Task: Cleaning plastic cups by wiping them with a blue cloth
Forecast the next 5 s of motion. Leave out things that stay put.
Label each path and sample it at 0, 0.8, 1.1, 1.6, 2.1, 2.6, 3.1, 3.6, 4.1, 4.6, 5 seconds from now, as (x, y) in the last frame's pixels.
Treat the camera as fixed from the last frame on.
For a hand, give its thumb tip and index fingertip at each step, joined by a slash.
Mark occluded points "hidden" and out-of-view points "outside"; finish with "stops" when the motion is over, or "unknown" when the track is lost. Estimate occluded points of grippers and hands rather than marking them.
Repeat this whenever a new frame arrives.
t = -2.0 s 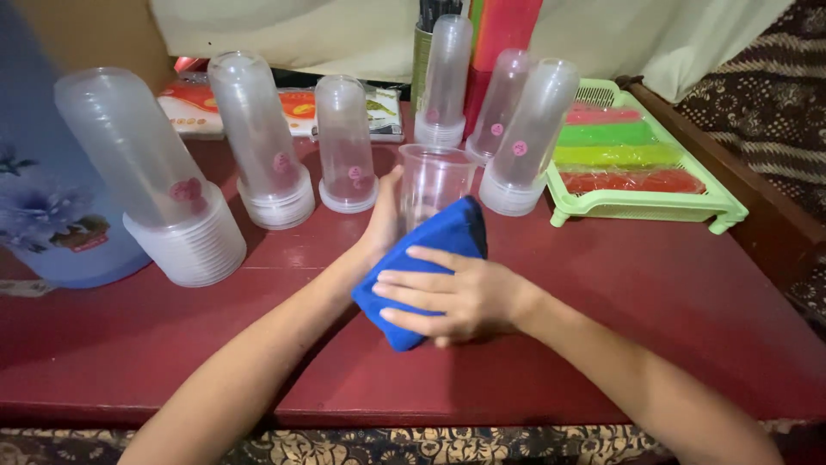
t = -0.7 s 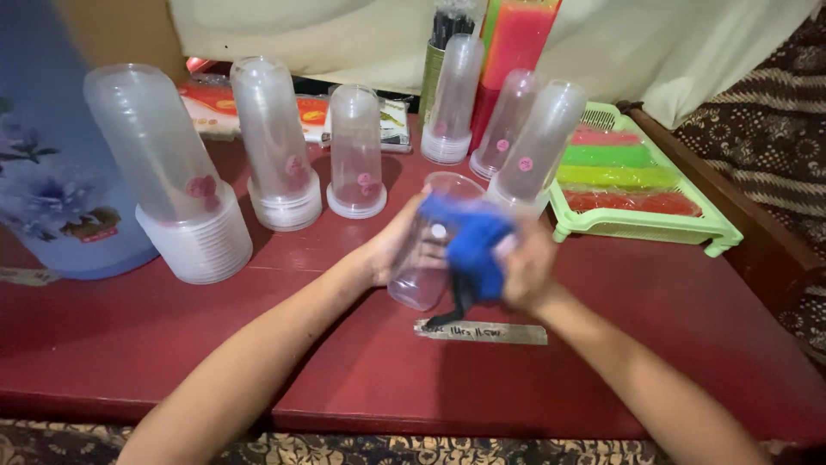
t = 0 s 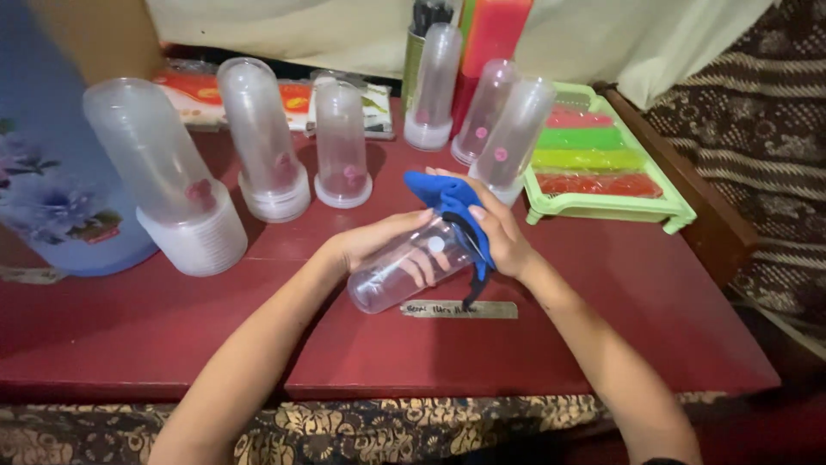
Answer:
blue cloth with black trim: (458, 217) (500, 204) (469, 231) (460, 245) (455, 238) (480, 232) (477, 226) (479, 229) (489, 218) (434, 238) (444, 236)
clear plastic cup with pink sticker: (410, 264) (406, 245) (410, 258) (414, 232) (412, 224) (428, 219) (420, 202) (436, 211) (454, 210) (424, 173) (430, 172)
left hand: (432, 216)/(452, 231) (415, 198)/(438, 209) (428, 206)/(442, 221) (453, 254)/(445, 201) (438, 250)/(448, 201) (442, 258)/(446, 179) (411, 193)/(420, 175) (423, 251)/(414, 191) (451, 230)/(460, 235) (426, 194)/(467, 214) (437, 180)/(476, 191)
right hand: (463, 208)/(437, 169) (545, 163)/(516, 163) (482, 198)/(432, 186) (456, 215)/(448, 159) (447, 250)/(466, 174) (456, 267)/(471, 195) (480, 204)/(495, 159) (471, 232)/(493, 164) (478, 228)/(512, 169) (403, 312)/(374, 275) (420, 265)/(437, 205)

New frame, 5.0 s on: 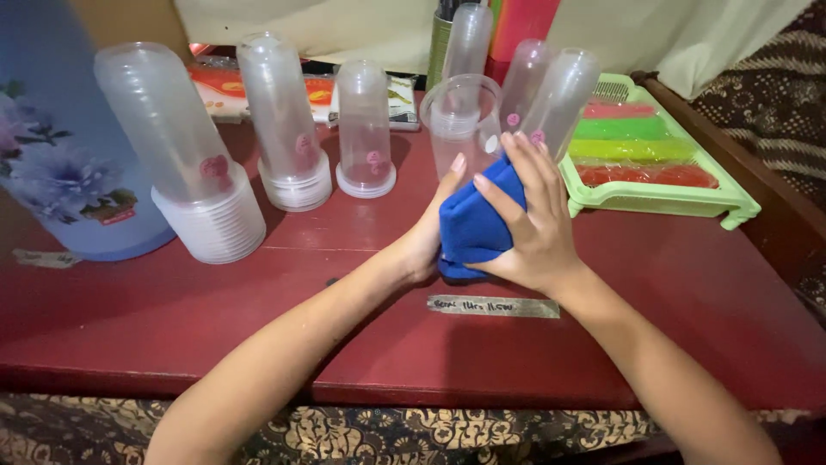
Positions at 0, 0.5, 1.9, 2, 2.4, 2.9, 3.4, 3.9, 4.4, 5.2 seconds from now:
blue cloth with black trim: (478, 220) (472, 225) (519, 258) (519, 258) (519, 258) (519, 258) (519, 258) (519, 258) (519, 258) (507, 260)
clear plastic cup with pink sticker: (463, 145) (475, 146) (432, 137) (444, 158) (475, 143) (504, 147) (464, 143) (446, 173) (520, 191) (427, 148)
left hand: (472, 149)/(513, 169) (477, 157)/(513, 176) (426, 151)/(459, 179) (448, 166)/(466, 185) (465, 189)/(470, 188) (476, 195)/(455, 136) (493, 209)/(470, 167) (511, 226)/(472, 145) (486, 224)/(484, 151) (401, 144)/(428, 166)
right hand: (449, 252)/(472, 177) (447, 269)/(441, 217) (532, 214)/(523, 128) (497, 217)/(490, 155) (508, 175)/(503, 155) (468, 213)/(469, 176) (469, 222)/(502, 146) (475, 206)/(497, 151) (470, 212)/(505, 166) (463, 256)/(466, 225)

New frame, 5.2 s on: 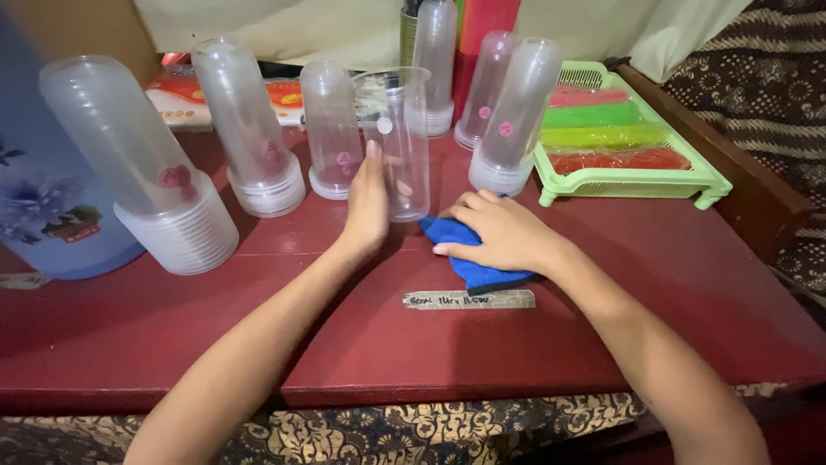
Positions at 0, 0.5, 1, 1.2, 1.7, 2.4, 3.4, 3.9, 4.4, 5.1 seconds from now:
blue cloth with black trim: (480, 252) (485, 231) (481, 245) (483, 247) (493, 248) (474, 256) (462, 276) (453, 265) (449, 265) (460, 266)
clear plastic cup with pink sticker: (396, 145) (389, 146) (411, 171) (408, 172) (406, 162) (403, 155) (399, 147) (397, 145) (399, 139) (472, 186)
left hand: (369, 143)/(401, 163) (365, 137)/(386, 150) (388, 167)/(428, 203) (387, 166)/(426, 201) (376, 151)/(424, 191) (381, 136)/(408, 162) (364, 135)/(416, 169) (360, 140)/(415, 168) (360, 143)/(411, 160) (467, 269)/(452, 210)
right hand: (439, 251)/(441, 220) (453, 201)/(447, 187) (415, 255)/(430, 240) (416, 255)/(433, 247) (443, 238)/(448, 233) (462, 216)/(473, 203) (467, 194)/(459, 188) (459, 196)/(463, 180) (404, 280)/(405, 237) (465, 185)/(502, 136)

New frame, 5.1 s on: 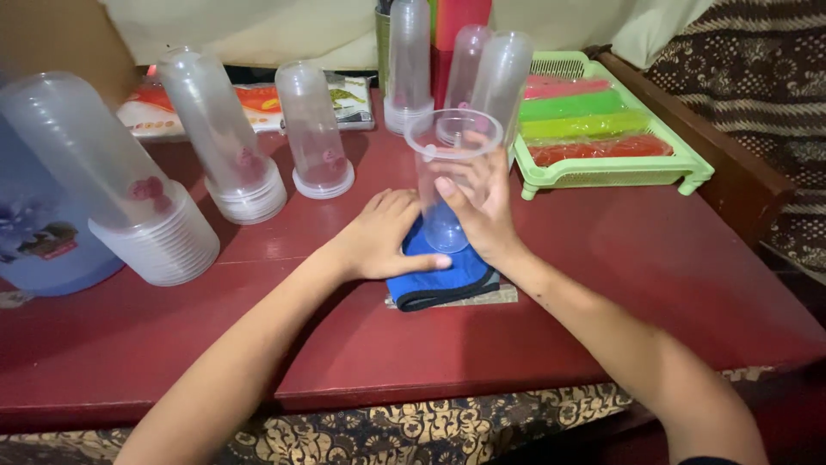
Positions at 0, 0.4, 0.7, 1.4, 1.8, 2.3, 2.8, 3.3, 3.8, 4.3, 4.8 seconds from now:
blue cloth with black trim: (441, 262) (440, 261) (439, 261) (436, 259) (433, 256) (424, 252) stops
clear plastic cup with pink sticker: (449, 181) (447, 182) (439, 184) (423, 189) (426, 190) (432, 180) stops
left hand: (446, 264)/(431, 206) (440, 278)/(429, 205) (439, 283)/(430, 206) (417, 283)/(406, 212) (412, 273)/(394, 199) (405, 269)/(388, 190) (381, 205)/(400, 171) (398, 192)/(408, 191) (394, 186)/(406, 189) (394, 185)/(405, 188) (387, 167)/(404, 183)
right hand: (438, 181)/(473, 129) (427, 192)/(456, 145) (421, 198)/(447, 153) (412, 217)/(422, 162) (419, 217)/(411, 172) (415, 222)/(423, 166) (499, 152)/(443, 156) (450, 173)/(434, 178) (454, 169)/(435, 177) (455, 169)/(436, 173) (488, 159)/(445, 165)

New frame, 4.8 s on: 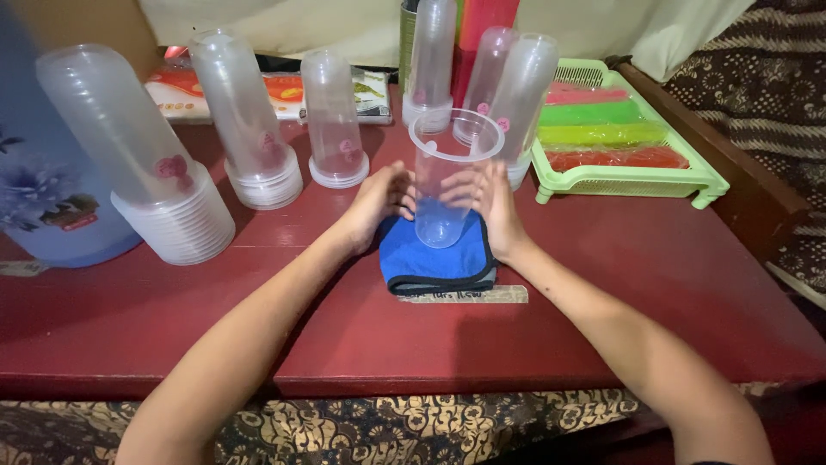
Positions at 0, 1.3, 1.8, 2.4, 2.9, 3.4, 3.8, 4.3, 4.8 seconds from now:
clear plastic cup with pink sticker: (449, 177) (428, 178) (408, 135) (438, 161) (442, 128) (470, 140) (445, 108) (340, 24) (311, 89)
left hand: (405, 163)/(420, 180) (447, 222)/(423, 150) (419, 163)/(405, 134) (388, 132)/(382, 118) (433, 178)/(402, 125) (415, 165)/(414, 146) (389, 159)/(388, 158) (393, 177)/(383, 179) (393, 197)/(390, 186)
right hand: (508, 160)/(463, 164) (428, 218)/(464, 146) (428, 201)/(455, 140) (483, 177)/(489, 132) (466, 166)/(492, 132) (463, 168)/(502, 131) (428, 149)/(467, 101) (345, 43)/outside (301, 122)/(335, 77)

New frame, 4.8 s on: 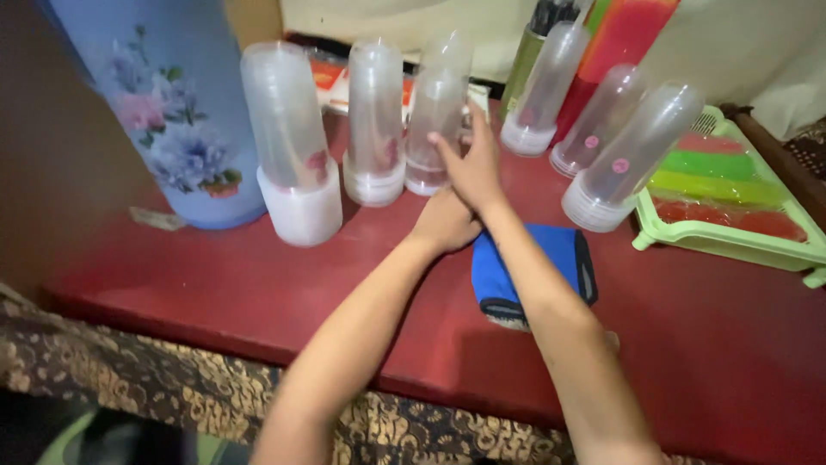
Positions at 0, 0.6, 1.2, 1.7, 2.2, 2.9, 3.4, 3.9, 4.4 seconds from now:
clear plastic cup with pink sticker: (438, 103) (447, 120) (451, 125) stops
clear plastic cup with pink sticker: (638, 150) (638, 150) (638, 150) (638, 150) (641, 151) (670, 131) (798, 116) (673, 190) (525, 195)
left hand: (485, 215)/(483, 204) (481, 211)/(479, 202) (488, 214)/(483, 205) (493, 214)/(487, 207) (491, 215)/(484, 212) (492, 215)/(484, 210) (494, 210)/(485, 209) (529, 212)/(526, 190) (519, 152)/(540, 166)
right hand: (422, 132)/(462, 95) (434, 150)/(475, 112) (438, 155)/(474, 124) (495, 137)/(555, 92) (599, 192)/(653, 161) (623, 167)/(683, 142) (697, 141)/(813, 129) (588, 173)/(731, 138) (549, 196)/(566, 154)

